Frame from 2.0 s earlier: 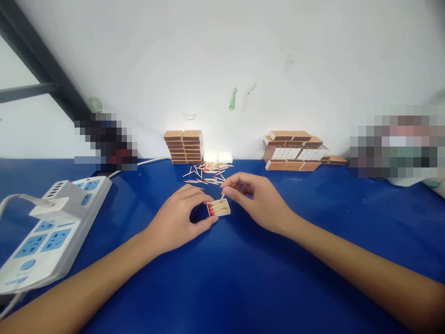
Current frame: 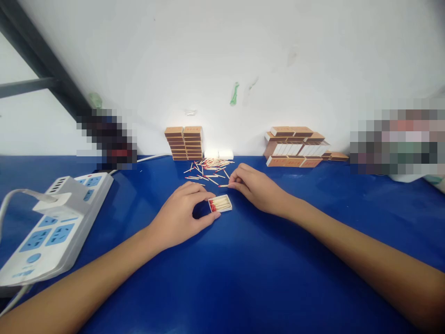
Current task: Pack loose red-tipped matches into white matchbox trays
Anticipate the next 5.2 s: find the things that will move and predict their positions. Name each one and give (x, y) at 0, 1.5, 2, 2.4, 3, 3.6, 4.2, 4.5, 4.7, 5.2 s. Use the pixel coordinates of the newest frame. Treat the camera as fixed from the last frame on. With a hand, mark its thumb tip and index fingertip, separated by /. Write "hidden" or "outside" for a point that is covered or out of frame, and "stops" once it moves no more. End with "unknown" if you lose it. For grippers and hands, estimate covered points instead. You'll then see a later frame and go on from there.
white matchbox tray with matches: (220, 204) (219, 203) (224, 205) (224, 203) (221, 193) (222, 195) (213, 213) hidden hidden hidden
brown matchbox sleeve: (336, 154) (336, 154) (336, 154) (336, 151) (246, 183) (244, 192) (224, 208) (222, 193) (174, 129) (171, 124)
left hand: (219, 212)/(220, 199) (217, 211)/(218, 197) (220, 213)/(222, 201) (220, 211)/(222, 199) (218, 203)/(219, 186) (217, 204)/(219, 187) (227, 232)/(222, 200) (216, 203)/(216, 183) (175, 139)/(170, 128) (173, 130)/(166, 122)
right hand: (231, 183)/(232, 186) (238, 149)/(239, 152) (344, 143)/(343, 148) (328, 145)/(329, 151) (251, 179)/(259, 195) (247, 188)/(259, 202) (236, 215)/(218, 210) (242, 211)/(227, 192) (250, 199)/(240, 195) (251, 201)/(245, 204)

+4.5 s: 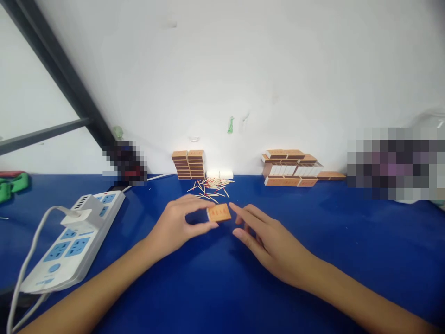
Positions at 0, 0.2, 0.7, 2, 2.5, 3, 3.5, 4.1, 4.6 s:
brown matchbox sleeve: (219, 213) (180, 156) (178, 151) stops
white matchbox tray: (226, 174) (226, 174) (226, 174) (223, 175) (221, 228) (223, 228) (225, 227) (225, 225) (220, 221)
left hand: (214, 223)/(214, 204) (180, 165)/(177, 155) (180, 156)/(174, 149) (219, 233)/(211, 233) (222, 238)/(216, 215) (222, 242)/(219, 225) (222, 239)/(219, 226) (222, 237)/(217, 223) (217, 230)/(213, 221)
right hand: (236, 231)/(224, 213) (245, 220)/(237, 215) (247, 221)/(241, 224) (231, 177)/(229, 180) (232, 236)/(235, 243) (236, 191)/(237, 195) (328, 152)/(330, 155) (226, 180)/(228, 184) (228, 191)/(230, 194)

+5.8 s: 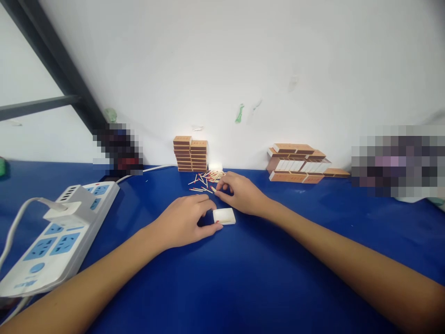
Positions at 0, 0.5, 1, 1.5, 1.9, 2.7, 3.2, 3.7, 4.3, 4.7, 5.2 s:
white matchbox tray: (224, 216) (218, 211) (218, 209) (217, 209) (214, 209) (210, 207) (212, 217) (205, 204) (205, 210) (203, 213) (224, 232)
small bunch of red-tipped matches: (214, 191) (222, 195) (224, 195) (221, 196) (213, 211) hidden hidden hidden hidden hidden hidden
red-tipped match: hidden hidden hidden hidden hidden (209, 191) (206, 191) (207, 202) (204, 209) (203, 212) hidden
left hand: (220, 225)/(213, 218) (214, 218)/(208, 212) (214, 218)/(207, 212) (214, 218)/(209, 210) (212, 217)/(206, 211) (207, 216)/(199, 212) (209, 227)/(204, 216) (203, 212)/(195, 208) (205, 217)/(196, 214) (203, 220)/(194, 217) (222, 244)/(213, 229)
right hand: (218, 193)/(219, 194) (226, 195)/(230, 196) (232, 195)/(234, 200) (223, 194)/(226, 196) (216, 207)/(218, 209) (213, 189)/(216, 191) (211, 193)/(215, 192) (212, 201)/(214, 204) (206, 211)/(209, 214) (205, 214)/(206, 217) (196, 191)/(199, 189)

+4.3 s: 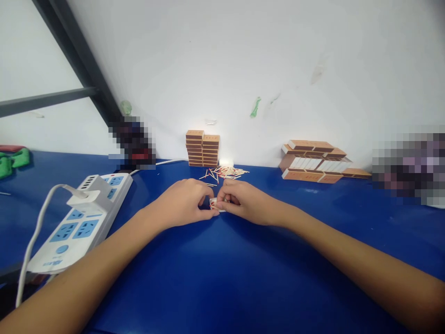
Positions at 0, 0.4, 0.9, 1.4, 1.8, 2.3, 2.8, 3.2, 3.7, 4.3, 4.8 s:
white matchbox tray: (217, 204) (215, 207) (237, 226) (234, 218) (230, 214) (224, 207) (221, 206) (222, 206) (225, 208) (227, 210) (229, 211)
red-tipped match: hidden hidden (205, 186) (233, 186) (224, 198) hidden hidden hidden hidden hidden hidden
few red-tipped matches: hidden hidden hidden hidden hidden (216, 186) (216, 179) (219, 182) (231, 183) (235, 186) (235, 203)
left hand: (218, 212)/(208, 208) (215, 214)/(206, 210) (234, 238)/(225, 223) (232, 229)/(223, 217) (228, 223)/(217, 216) (223, 215)/(209, 212) (219, 213)/(211, 207) (219, 214)/(211, 208) (223, 217)/(214, 209) (225, 218)/(216, 212) (228, 220)/(221, 210)
right hand: (218, 205)/(221, 208) (217, 208)/(218, 211) (207, 186)/(211, 184) (232, 187)/(238, 191) (226, 195)/(229, 198) (221, 185)/(224, 188) (224, 179)/(218, 180) (221, 182)/(223, 185) (234, 181)/(234, 185) (242, 186)/(240, 185) (244, 201)/(246, 207)

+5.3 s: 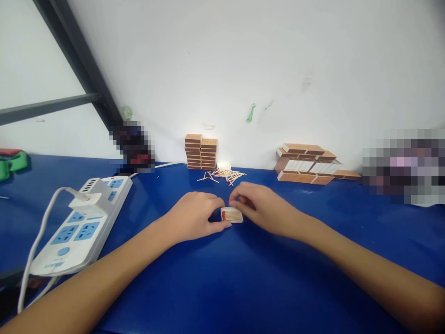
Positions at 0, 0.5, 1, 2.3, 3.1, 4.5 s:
white matchbox tray: (232, 215) (230, 215) (230, 214) (231, 210) (238, 220) (240, 221)
few red-tipped matches: hidden (230, 184) (236, 191) (236, 199) (235, 217) hidden
left hand: (229, 223)/(219, 216) (227, 223)/(221, 214) (227, 222)/(220, 213) (228, 218)/(223, 208) (236, 228)/(228, 220) (235, 232)/(233, 218)
right hand: (234, 201)/(234, 205) (233, 184)/(231, 185) (237, 190)/(240, 191) (246, 198)/(245, 201) (237, 219)/(243, 223) (276, 193)/(280, 197)

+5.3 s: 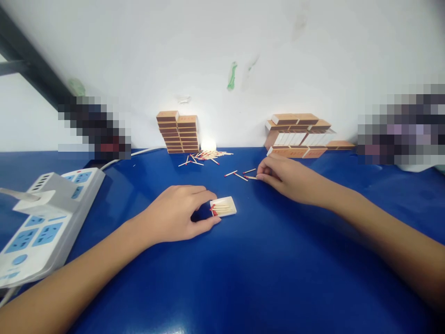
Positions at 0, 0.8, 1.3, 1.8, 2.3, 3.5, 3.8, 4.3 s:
red-tipped match: (251, 177) (226, 208) (223, 208) hidden hidden hidden hidden hidden
small bunch of red-tipped matches: (250, 171) (250, 171) (250, 171) (247, 173) (232, 174) (229, 177) (231, 177) (235, 179)
right hand: (259, 177)/(262, 180) (236, 204)/(237, 209) (230, 206)/(233, 211) (250, 171)/(251, 173) (238, 170)/(240, 174) (231, 175)/(234, 175) (232, 176)/(237, 178) (234, 178)/(241, 178)

